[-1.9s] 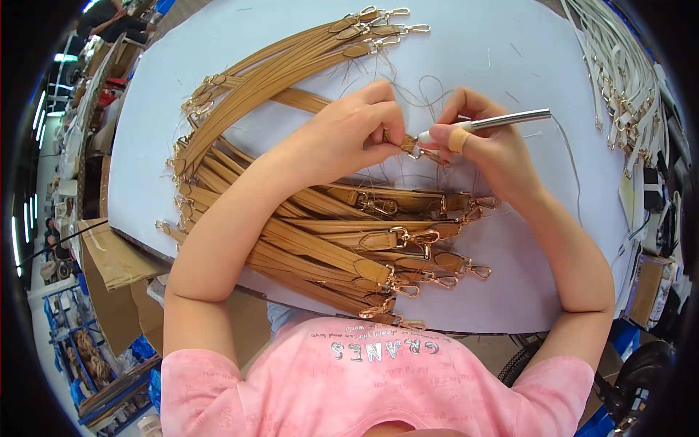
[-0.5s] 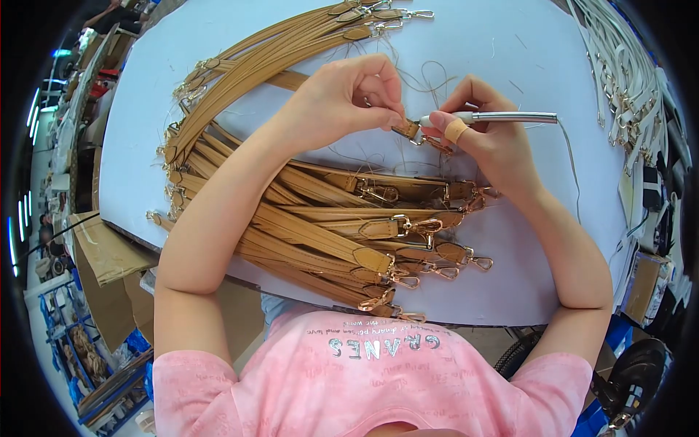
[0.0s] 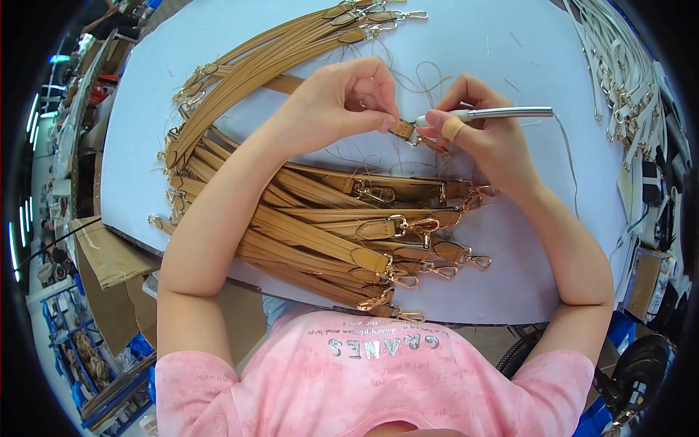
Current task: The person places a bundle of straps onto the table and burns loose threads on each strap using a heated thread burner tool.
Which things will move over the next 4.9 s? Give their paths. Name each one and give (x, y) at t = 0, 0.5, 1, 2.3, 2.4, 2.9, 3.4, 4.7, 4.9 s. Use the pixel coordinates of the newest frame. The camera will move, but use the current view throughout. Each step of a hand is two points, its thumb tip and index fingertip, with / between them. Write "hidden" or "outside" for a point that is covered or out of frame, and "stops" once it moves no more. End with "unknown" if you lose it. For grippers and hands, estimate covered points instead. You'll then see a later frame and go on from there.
silver thread burner pen: (484, 114) (531, 107) (544, 101) (493, 120) (493, 121) (498, 111) (494, 114) (497, 122) (496, 124)
tan strap with gold clasps: (287, 84) (332, 45) stops
tan strap with gold clasps: hidden (330, 139) (290, 117) (287, 118) (288, 118) (298, 118) (296, 117) (282, 104) (282, 105)
left hand: (388, 117)/(383, 102) (385, 135)/(385, 131) (399, 133)/(395, 125) (408, 134)/(400, 126) (408, 133)/(400, 126) (419, 115)/(407, 111) (416, 108)/(404, 112) (398, 129)/(406, 126) (401, 123)/(408, 121)
right hand: (434, 114)/(444, 115) (493, 90)/(495, 100) (505, 84)/(506, 92) (440, 132)/(454, 128) (440, 132)/(454, 128) (451, 113)/(462, 117) (441, 115)/(454, 119) (445, 133)/(461, 129) (440, 138)/(456, 133)

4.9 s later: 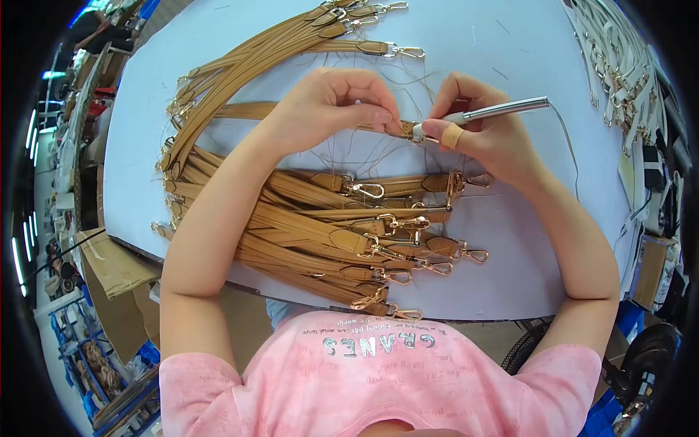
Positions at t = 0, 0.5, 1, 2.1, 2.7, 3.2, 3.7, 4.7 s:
silver thread burner pen: (483, 114) (486, 105) (483, 108) (488, 96) (454, 106) (452, 109) (453, 97) (459, 93)
tan strap with gold clasps: hidden hidden hidden (350, 127) (350, 130) (352, 129) (335, 129) (360, 123)
left hand: (385, 120)/(393, 117) (395, 118)/(394, 115) (389, 129)/(389, 127) (367, 136)/(363, 118) (369, 129)/(355, 123) (372, 120)/(357, 116) (372, 101)/(358, 103) (368, 117)/(356, 105)
right hand: (426, 132)/(443, 126) (430, 120)/(446, 117) (428, 118)/(444, 115) (445, 88)/(451, 95) (400, 117)/(412, 114) (397, 122)/(409, 117) (404, 104)/(411, 104) (412, 96)/(416, 97)

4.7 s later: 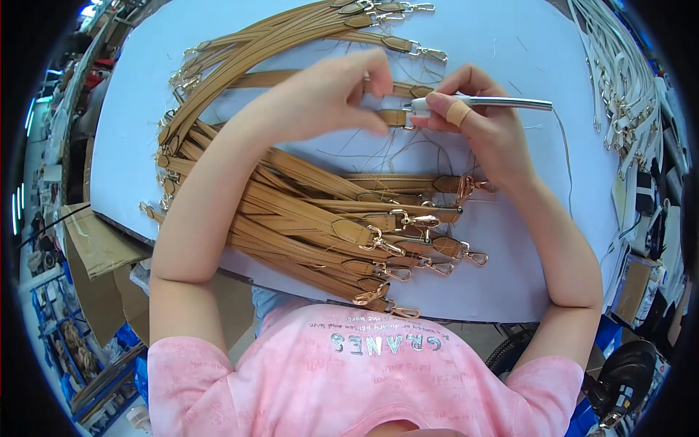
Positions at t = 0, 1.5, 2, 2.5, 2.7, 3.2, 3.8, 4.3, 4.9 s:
silver thread burner pen: (482, 102) (485, 121) (485, 119) (484, 116) (484, 115) (520, 112) (505, 147) (507, 137) (515, 107)
tan strap with gold clasps: (282, 78) (282, 78) (282, 78) (282, 78) (282, 78) (348, 57) (317, 57) stops
tan strap with gold clasps: (388, 117) (404, 124) (398, 124) (404, 125) (404, 124) (355, 59) (333, 59) stops
tan strap with gold clasps: hidden (270, 204) (270, 204) (270, 204) (270, 204) (270, 204) (242, 214) (262, 152) (245, 131)
left hand: (388, 112)/(377, 98) (388, 129)/(384, 117) (392, 121)/(390, 108) (388, 124)/(391, 122) (385, 126)/(389, 125) (385, 73)/(396, 59) (340, 232)/(340, 210) (349, 139)/(356, 133) (381, 147)/(378, 140)
right hand: (437, 98)/(439, 99) (431, 124)/(445, 122) (432, 121)/(444, 118) (431, 115)/(443, 114) (431, 116)/(442, 114) (488, 88)/(468, 83) (476, 115)/(450, 102) (467, 110)/(450, 99) (525, 75)/(457, 84)

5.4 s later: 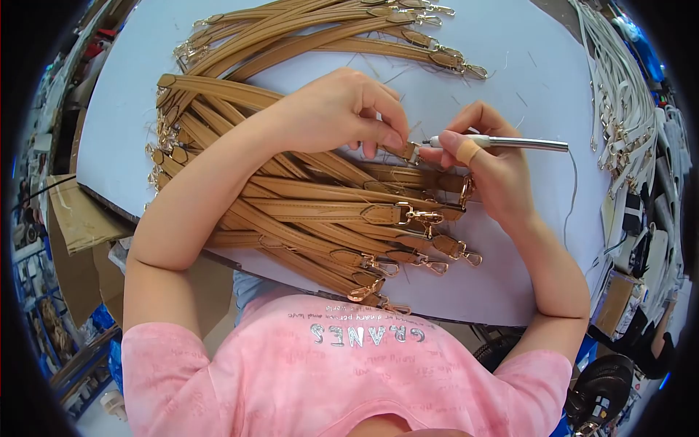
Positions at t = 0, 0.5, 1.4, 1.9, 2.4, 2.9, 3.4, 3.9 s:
silver thread burner pen: (497, 142) (490, 144) (490, 148) (484, 152) (529, 124) (496, 129) (491, 138) (494, 130)
tan strap with gold clasps: (268, 101) (270, 103) (270, 102) (272, 102) (269, 93) (283, 85) (285, 86) (279, 83)
left hand: (396, 143)/(404, 143) (402, 120)/(406, 130) (401, 147)/(397, 143) (402, 137)/(402, 138) (397, 129)/(411, 114) (405, 134)/(412, 126) (406, 126)/(407, 122) (401, 123)/(402, 119)
right hand: (449, 134)/(451, 137) (432, 141)/(440, 141) (433, 152)/(446, 151) (423, 159)/(437, 153) (490, 107)/(488, 104) (452, 126)/(459, 128) (435, 140)/(447, 136) (442, 127)/(451, 126)

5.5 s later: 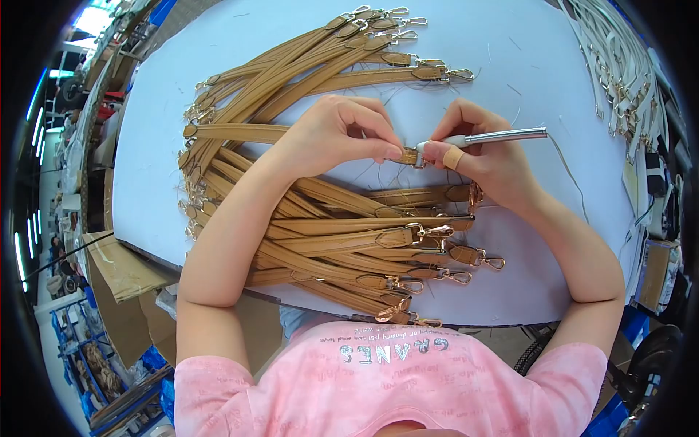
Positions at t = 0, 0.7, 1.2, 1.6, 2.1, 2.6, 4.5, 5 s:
silver thread burner pen: (483, 139) (498, 150) (491, 158) (487, 160) (539, 106) (485, 112) hidden hidden
tan strap with gold clasps: (277, 134) (322, 105) (322, 105) (322, 105) (322, 105) (374, 134) (325, 102) (325, 102)
tan strap with gold clasps: (263, 278) (263, 278) (285, 307) (263, 299) (203, 138) (317, 77) stops
left hand: (395, 158)/(398, 154) (406, 61)/(414, 65) (274, 294)/(256, 286) (258, 312)/(253, 302) (191, 149)/(200, 100) (394, 145)/(389, 120) unknown
right hand: (429, 153)/(443, 147) (459, 124)/(437, 115) (449, 124)/(434, 116) (443, 122)/(433, 113) (481, 81)/(474, 67) (459, 116)/(448, 100) unknown

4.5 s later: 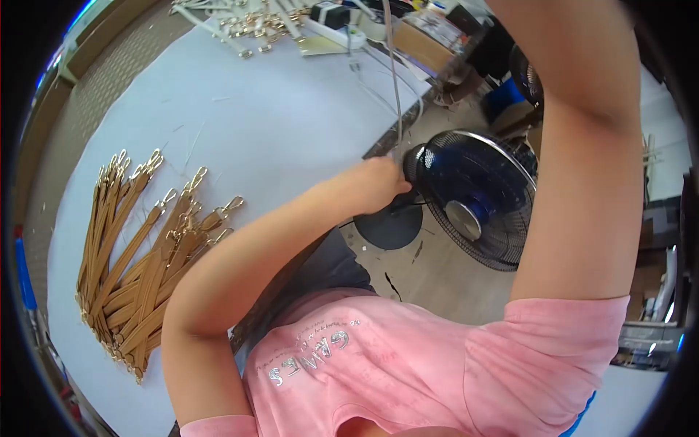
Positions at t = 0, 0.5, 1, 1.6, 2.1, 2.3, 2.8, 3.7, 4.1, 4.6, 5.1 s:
tan strap with gold clasps: (133, 246) (133, 246) (133, 246) (134, 268) (135, 270) (136, 269) (126, 272) (131, 265) stops

